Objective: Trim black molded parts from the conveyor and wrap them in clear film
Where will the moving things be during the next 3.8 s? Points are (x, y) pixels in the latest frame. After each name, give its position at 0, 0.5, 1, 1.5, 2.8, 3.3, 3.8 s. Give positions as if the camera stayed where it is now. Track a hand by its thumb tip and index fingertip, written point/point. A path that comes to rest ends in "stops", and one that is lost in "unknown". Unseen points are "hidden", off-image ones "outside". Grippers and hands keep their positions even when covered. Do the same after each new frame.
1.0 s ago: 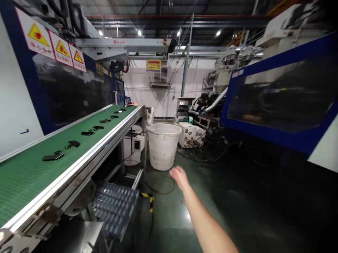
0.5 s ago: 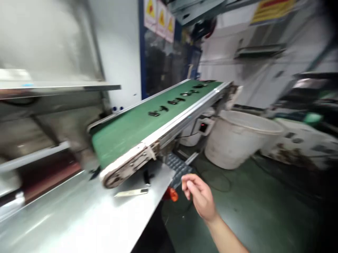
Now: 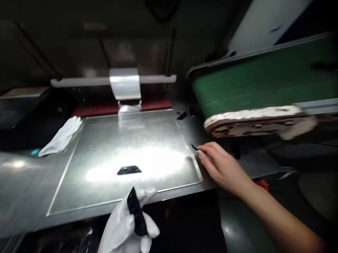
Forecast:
black molded plastic part: hidden (127, 215) (133, 214) (135, 218) (137, 212) (141, 216) (143, 217)
metal trimming knife: (198, 149) (141, 204) (146, 205) (149, 215) (149, 228) (160, 195) (153, 196)
right hand: (198, 156)/(191, 150) (146, 211)/(130, 205) (152, 211)/(137, 205) (154, 218)/(143, 219) (159, 229)/(143, 225) (167, 200)/(152, 189) (158, 199)/(148, 189)

